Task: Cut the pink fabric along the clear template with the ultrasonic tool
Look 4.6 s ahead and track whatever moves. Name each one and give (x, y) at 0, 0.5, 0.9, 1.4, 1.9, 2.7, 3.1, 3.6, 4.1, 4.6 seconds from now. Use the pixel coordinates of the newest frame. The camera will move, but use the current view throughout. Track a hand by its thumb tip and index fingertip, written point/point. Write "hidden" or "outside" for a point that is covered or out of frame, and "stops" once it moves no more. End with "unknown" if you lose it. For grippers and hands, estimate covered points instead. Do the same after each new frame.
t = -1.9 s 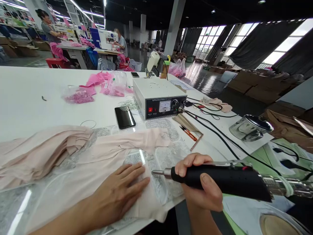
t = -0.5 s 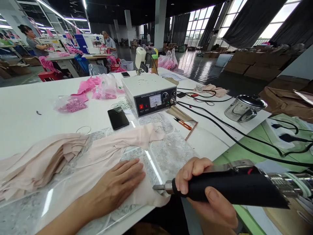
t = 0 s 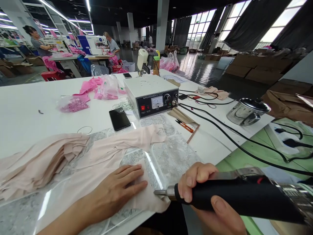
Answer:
black handheld ultrasonic tool: (240, 195) (214, 184) (213, 180) (248, 202) (252, 207) (250, 206) (227, 184) (213, 177) (221, 177) (252, 201)
pale pink fabric piece: (95, 182) (89, 188) (88, 187) (92, 182) (94, 190) (96, 188) (97, 187) (93, 189) (95, 188) (96, 190)
left hand: (133, 188)/(148, 184) (137, 191)/(147, 187) (135, 190)/(148, 186) (128, 183)/(141, 177) (139, 205)/(150, 189) (142, 202)/(152, 190) (142, 202)/(151, 189) (143, 201)/(153, 190) (141, 200)/(153, 190) (145, 206)/(152, 191)
right hand: (220, 198)/(204, 183) (199, 185)/(187, 172) (188, 178)/(182, 172) (233, 206)/(215, 188) (232, 208)/(214, 194) (228, 211)/(212, 195) (201, 184)/(191, 171) (189, 178)/(181, 166) (196, 177)/(188, 167) (232, 206)/(213, 189)

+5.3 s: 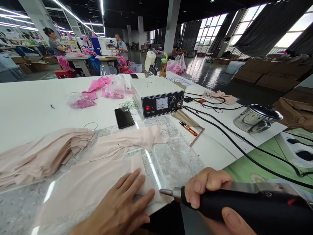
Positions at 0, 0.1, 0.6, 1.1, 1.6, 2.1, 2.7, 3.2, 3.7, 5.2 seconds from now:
black handheld ultrasonic tool: (247, 206) (244, 204) (230, 199) (217, 190) (211, 187) (199, 175) (191, 167) (203, 177) (213, 178) (214, 164)
pale pink fabric piece: (98, 185) (97, 185) (98, 186) (103, 185) (105, 184) (118, 177) (54, 202) (60, 193) stops
pale pink fabric piece: (130, 140) (130, 140) (130, 140) (130, 140) (130, 140) (130, 140) (130, 140) (121, 148) (111, 158) (113, 171)
left hand: (145, 213)/(155, 192) (147, 213)/(155, 192) (148, 216)/(155, 193) (151, 220)/(153, 195) (151, 222)/(154, 195) (97, 221)/(109, 191) (12, 227)/(37, 202) (127, 141)/(128, 136) (128, 139)/(127, 135) (136, 179)/(150, 171)
right hand: (229, 206)/(213, 190) (228, 206)/(212, 191) (212, 201)/(201, 190) (201, 190)/(191, 180) (189, 183)/(184, 178) unknown

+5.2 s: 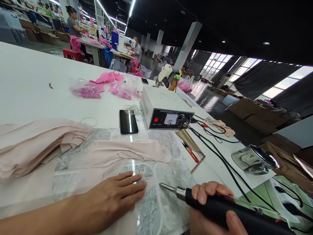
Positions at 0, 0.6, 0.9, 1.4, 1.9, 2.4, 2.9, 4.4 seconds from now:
black handheld ultrasonic tool: (235, 214) (230, 208) (233, 211) (233, 211) (231, 208) (229, 205) (226, 203) (224, 204)
pale pink fabric piece: (105, 184) (104, 182) (104, 182) (104, 183) (104, 183) (104, 183) (105, 184) (103, 196)
right hand: (232, 213)/(219, 194) (230, 209)/(220, 192) (234, 213)/(222, 193) (232, 210)/(219, 191) (224, 204)/(213, 192) (220, 199)/(211, 186) (219, 197)/(209, 186) (215, 199)/(204, 188)

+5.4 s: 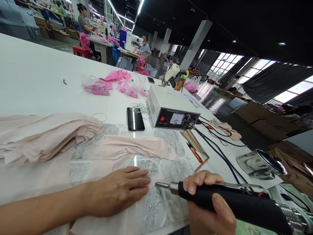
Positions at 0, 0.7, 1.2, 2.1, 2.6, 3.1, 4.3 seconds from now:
black handheld ultrasonic tool: (232, 202) (248, 212) (271, 227) outside outside outside outside
pale pink fabric piece: (113, 186) (110, 191) (116, 188) (121, 189) (122, 189) (123, 188) (124, 187)
left hand: (143, 196)/(154, 194) (120, 222)/(135, 213) (134, 224)/(150, 203) (131, 208)/(144, 194) (135, 207)/(146, 189) (138, 212)/(150, 192) (151, 231)/(161, 198)
right hand: (219, 196)/(209, 186) (228, 201)/(218, 188) (245, 216)/(231, 198) (254, 229)/(236, 206) outside/(238, 216) outside/(235, 224) outside

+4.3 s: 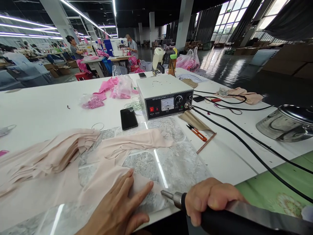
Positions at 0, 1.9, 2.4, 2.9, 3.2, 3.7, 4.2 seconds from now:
black handheld ultrasonic tool: (242, 221) hidden (229, 218) (208, 207) (195, 199) (186, 191) (177, 185)
left hand: (146, 214)/(153, 185) (150, 233)/(152, 189) (151, 229)/(154, 190) outside/(153, 189) outside/(154, 190) outside/(153, 190) (158, 226)/(155, 189)

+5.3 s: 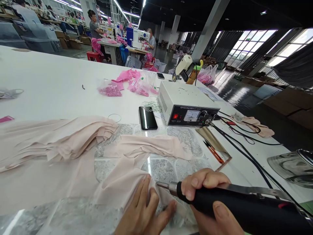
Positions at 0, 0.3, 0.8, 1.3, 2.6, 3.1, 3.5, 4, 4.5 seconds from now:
black handheld ultrasonic tool: (240, 206) (234, 203) (228, 200) (227, 200) outside outside outside outside outside
pale pink fabric piece: (127, 181) (127, 181) (126, 181) (126, 181) (128, 184) (137, 199) (136, 201) (127, 205) (137, 192)
left hand: (166, 221)/(176, 201) (169, 221)/(176, 199) (167, 217)/(174, 198) (168, 218)/(174, 197) outside/(171, 200) (147, 181)/(153, 180) (147, 178)/(138, 182) (127, 194)/(126, 190) (148, 197)/(158, 190)
right hand: (221, 202)/(210, 190) (215, 200)/(204, 191) (214, 198)/(203, 186) (208, 195)/(198, 182) (278, 228)/(255, 202) outside outside/(265, 232) outside/(263, 234) outside

